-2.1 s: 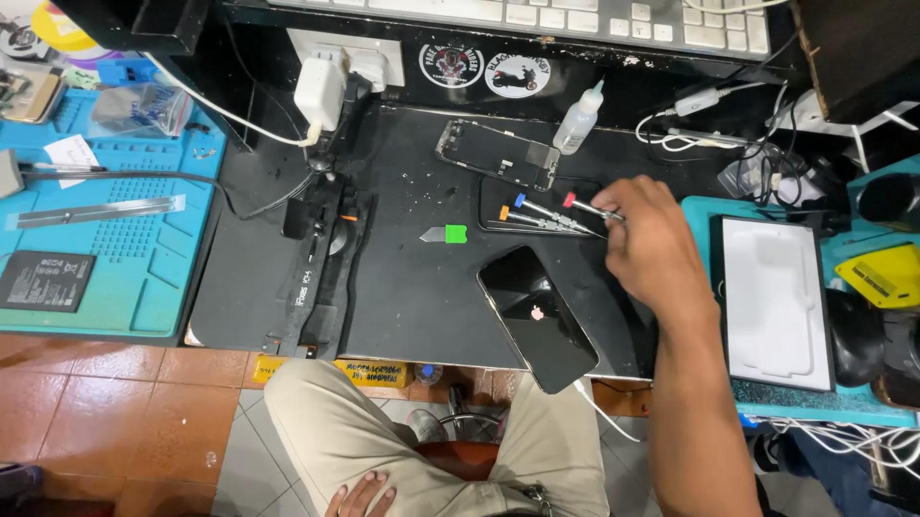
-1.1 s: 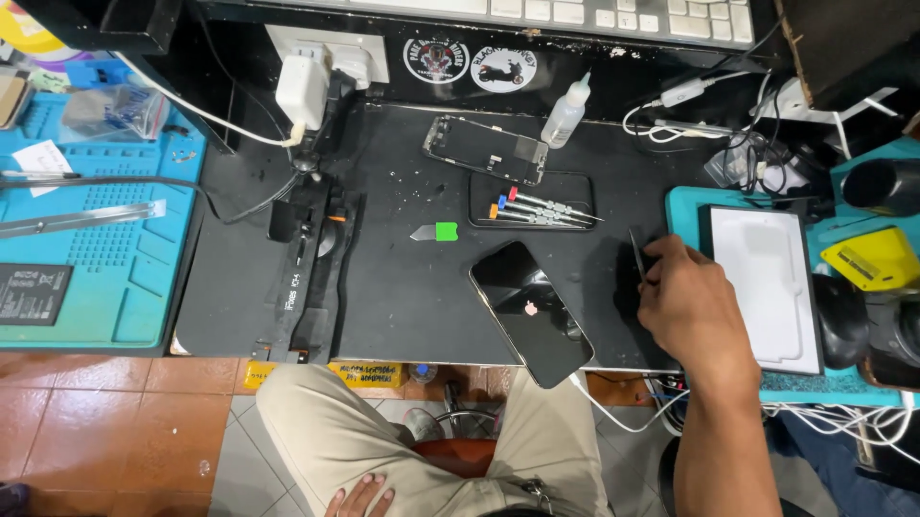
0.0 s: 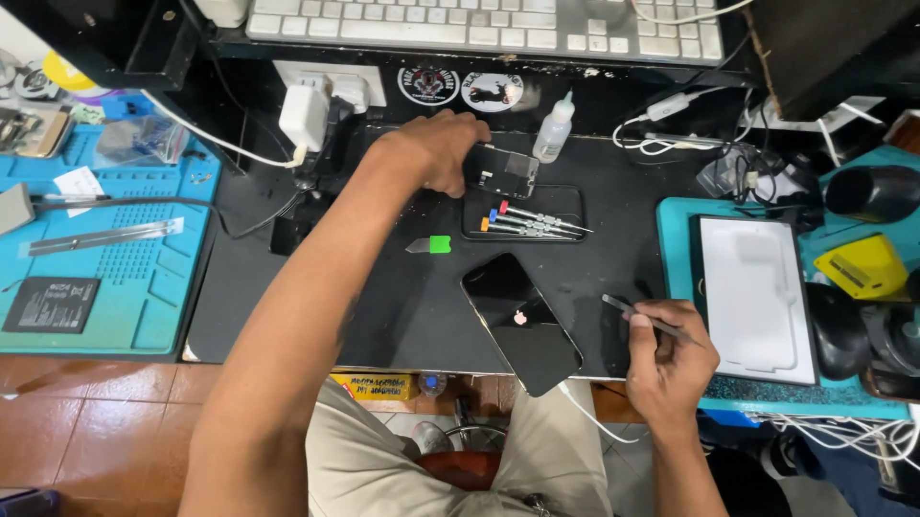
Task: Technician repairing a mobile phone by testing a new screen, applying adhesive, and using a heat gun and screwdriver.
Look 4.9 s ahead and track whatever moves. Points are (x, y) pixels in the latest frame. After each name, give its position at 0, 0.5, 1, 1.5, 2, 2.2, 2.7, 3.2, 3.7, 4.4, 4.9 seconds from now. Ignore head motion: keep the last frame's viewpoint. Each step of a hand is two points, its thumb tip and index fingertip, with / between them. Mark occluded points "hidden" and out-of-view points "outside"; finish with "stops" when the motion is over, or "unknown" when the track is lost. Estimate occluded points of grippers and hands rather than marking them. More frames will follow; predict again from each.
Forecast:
metal tweezers: (650, 320) (648, 317) (623, 454) (600, 382) hidden hidden hidden hidden hidden (513, 334) (539, 320)
detached phone screen assembly: (486, 168) (474, 168) (402, 443) (415, 433) (422, 435) (426, 438) (422, 437) (422, 434) (421, 436) (419, 443) (418, 444)
left hand: (452, 195)/(486, 136) (450, 220)/(465, 142) (439, 487)/(422, 407) (370, 427)/(432, 391) (378, 433)/(437, 391) (383, 435)/(447, 402) (378, 435)/(439, 398) (379, 434)/(434, 393) (379, 436)/(439, 397) (377, 443)/(439, 406) (377, 442)/(438, 405)
right hand: (645, 315)/(640, 312) (645, 316)/(636, 310) (593, 444)/(593, 417) (603, 403)/(598, 381) (558, 412)/(567, 388) (549, 400)/(563, 344) (561, 397)/(598, 345) (562, 444)/(577, 378) (577, 395)/(584, 356) (542, 318)/(495, 305) (546, 317)/(523, 291)

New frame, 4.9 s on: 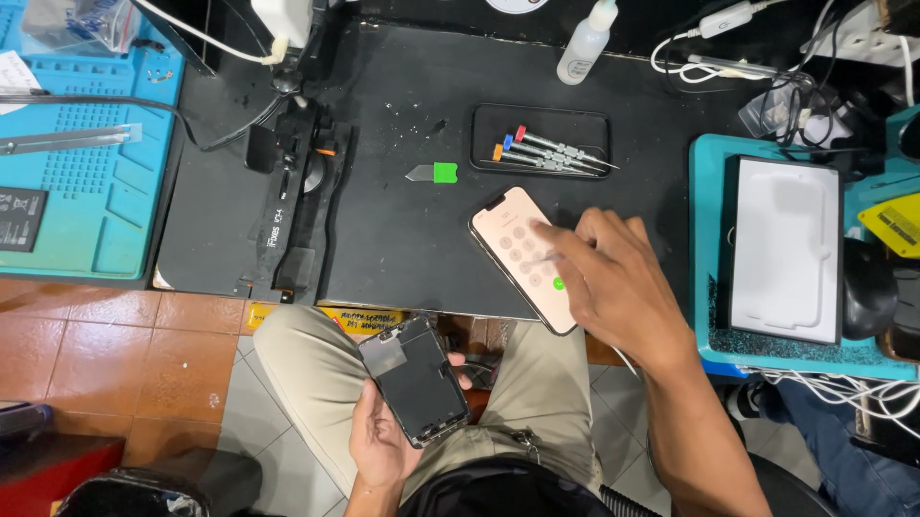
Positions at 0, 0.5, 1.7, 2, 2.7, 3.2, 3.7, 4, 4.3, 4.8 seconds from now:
metal tweezers: (551, 260) (558, 264) (584, 296) (583, 296) (570, 278) (564, 272) (533, 292) (546, 254) (522, 275) (608, 325)
right hand: (559, 257)/(537, 227) (572, 262)/(550, 235) (589, 285)/(562, 263) (586, 287)/(562, 266) (583, 272)/(559, 243) (579, 263)/(549, 237) (559, 271)/(515, 259) (567, 246)/(533, 221) (549, 258)/(505, 245) (625, 297)/(592, 286)

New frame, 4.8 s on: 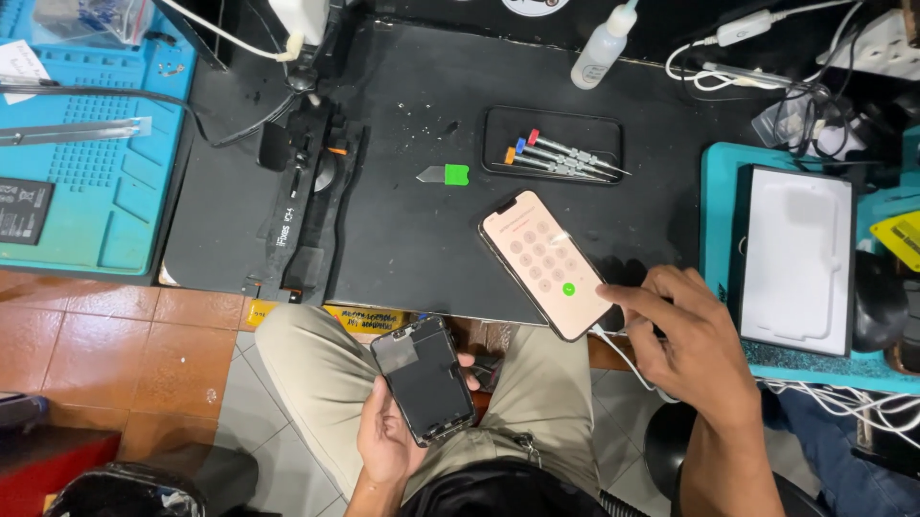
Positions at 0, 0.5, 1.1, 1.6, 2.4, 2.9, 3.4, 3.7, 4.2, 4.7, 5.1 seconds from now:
metal tweezers: (618, 333) (625, 335) (605, 265) (553, 230) (612, 221) (598, 401) (577, 432) (565, 428) (528, 380) (534, 383) (536, 395)
detached phone screen assembly: (424, 381) (426, 386) (425, 388) (419, 386) (419, 386) (469, 410) (479, 444) (479, 440) (464, 394) (469, 401) (474, 411)
black smartphone: (545, 266) (545, 266) (545, 266) (539, 262) (581, 251) stops
left hand: (383, 376)/(449, 346) (384, 381)/(454, 355) (382, 384)/(452, 356) (376, 381)/(443, 349) (377, 381)/(449, 353) (418, 405)/(500, 354) (411, 431)/(502, 363) (412, 434)/(503, 358) (412, 366)/(496, 349) (419, 390)/(496, 348) (431, 419)/(491, 372)
right hand: (636, 304)/(603, 293) (628, 318)/(612, 300) (554, 304)/(592, 233) (503, 282)/(564, 224) (564, 272)/(602, 201) (558, 384)/(555, 375) (524, 410)/(523, 390) (512, 394)/(516, 382) (493, 358)/(499, 357) (503, 357)/(507, 360) (508, 383)/(513, 380)

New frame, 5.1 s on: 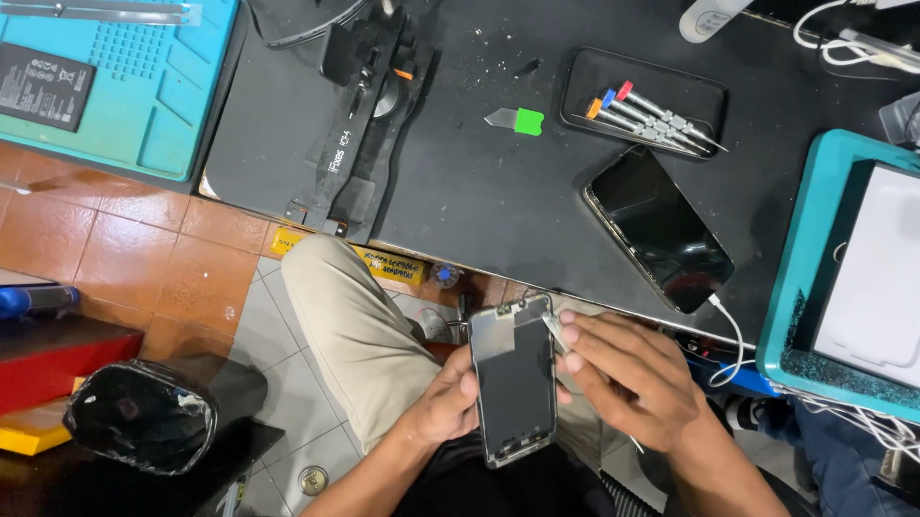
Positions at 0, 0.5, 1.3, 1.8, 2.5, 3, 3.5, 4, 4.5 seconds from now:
metal tweezers: (589, 378) (589, 383) (587, 376) (583, 367) (782, 201) (749, 203) stops
detached phone screen assembly: (513, 381) (521, 401) (521, 409) (520, 407) (483, 342) (499, 355) (496, 365) (507, 378) (509, 380)
translucent squeeze bottle with nozzle: (712, 14) (712, 14) (712, 14) (712, 14) (712, 14) outside (671, 191) (620, 323) (638, 323)
left hand: (470, 382)/(535, 343) (477, 418)/(533, 384) (474, 416)/(527, 389) (473, 407)/(556, 372) (434, 321)/(515, 310) (456, 335)/(526, 311) (442, 342)/(530, 320) (455, 365)/(536, 323) (458, 364)/(540, 325)
right hand: (558, 359)/(568, 358) (589, 388)/(586, 357) (578, 405)/(587, 397) (584, 402)/(588, 391) (772, 254)/(794, 216) (701, 44)/outside (641, 220)/(685, 169) (630, 351)/(619, 312) (639, 345)/(627, 308)

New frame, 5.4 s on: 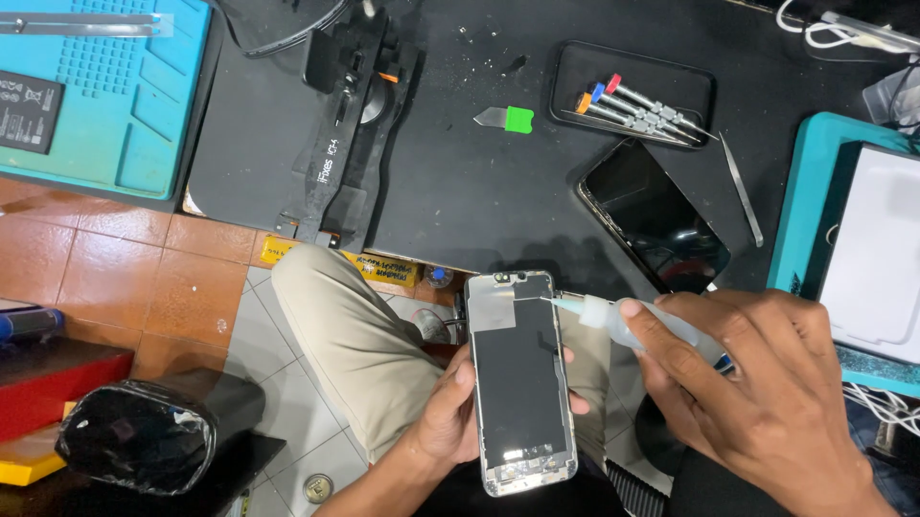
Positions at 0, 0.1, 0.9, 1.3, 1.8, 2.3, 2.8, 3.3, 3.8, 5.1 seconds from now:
metal tweezers: (743, 191) (743, 191) (743, 191) (743, 191) (737, 182) (792, 179) (785, 175) (594, 321) (576, 305) (570, 291)
detached phone screen assembly: (520, 382) (520, 381) (506, 374) (515, 360) (513, 330) (506, 330) (511, 330) (513, 332) stops
translucent squeeze bottle with nozzle: (647, 326) (647, 325) (827, 142) (815, 68) (804, 67) stops
left hand: (468, 367)/(550, 331) (470, 364)/(547, 329) (452, 352)/(536, 329) (463, 335)/(544, 319) (470, 301)/(542, 291) (461, 304)/(538, 297) (468, 304)/(541, 297) (469, 302)/(544, 299) (474, 307)/(549, 300) (478, 313)/(549, 306)
right hand: (651, 356)/(631, 310) (650, 355)/(634, 310) (777, 166)/(842, 110) (768, 104)/(871, 34) (774, 229)/(764, 182) (834, 213)/(841, 178) (815, 226)/(801, 196) (568, 293)/(563, 297) (574, 294)/(562, 300) (572, 293)/(570, 295)

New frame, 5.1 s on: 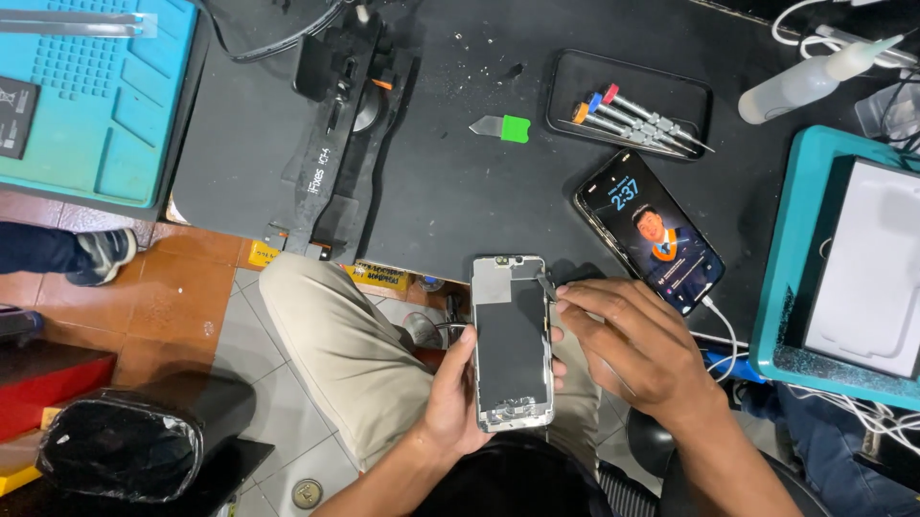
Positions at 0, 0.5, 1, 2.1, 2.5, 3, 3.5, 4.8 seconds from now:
left hand: (471, 326)/(543, 319) (467, 326)/(540, 324) (464, 321)/(540, 324) (459, 320)/(538, 332) (459, 321)/(538, 331) (458, 321)/(540, 332) (459, 320)/(538, 330) (458, 313)/(539, 332)
right hand: (567, 309)/(565, 312) (558, 308)/(559, 305) (557, 305)/(561, 308) (546, 288)/(552, 298) (545, 284)/(550, 296) (542, 284)/(548, 293) (542, 284)/(543, 289) (550, 297)/(555, 301)

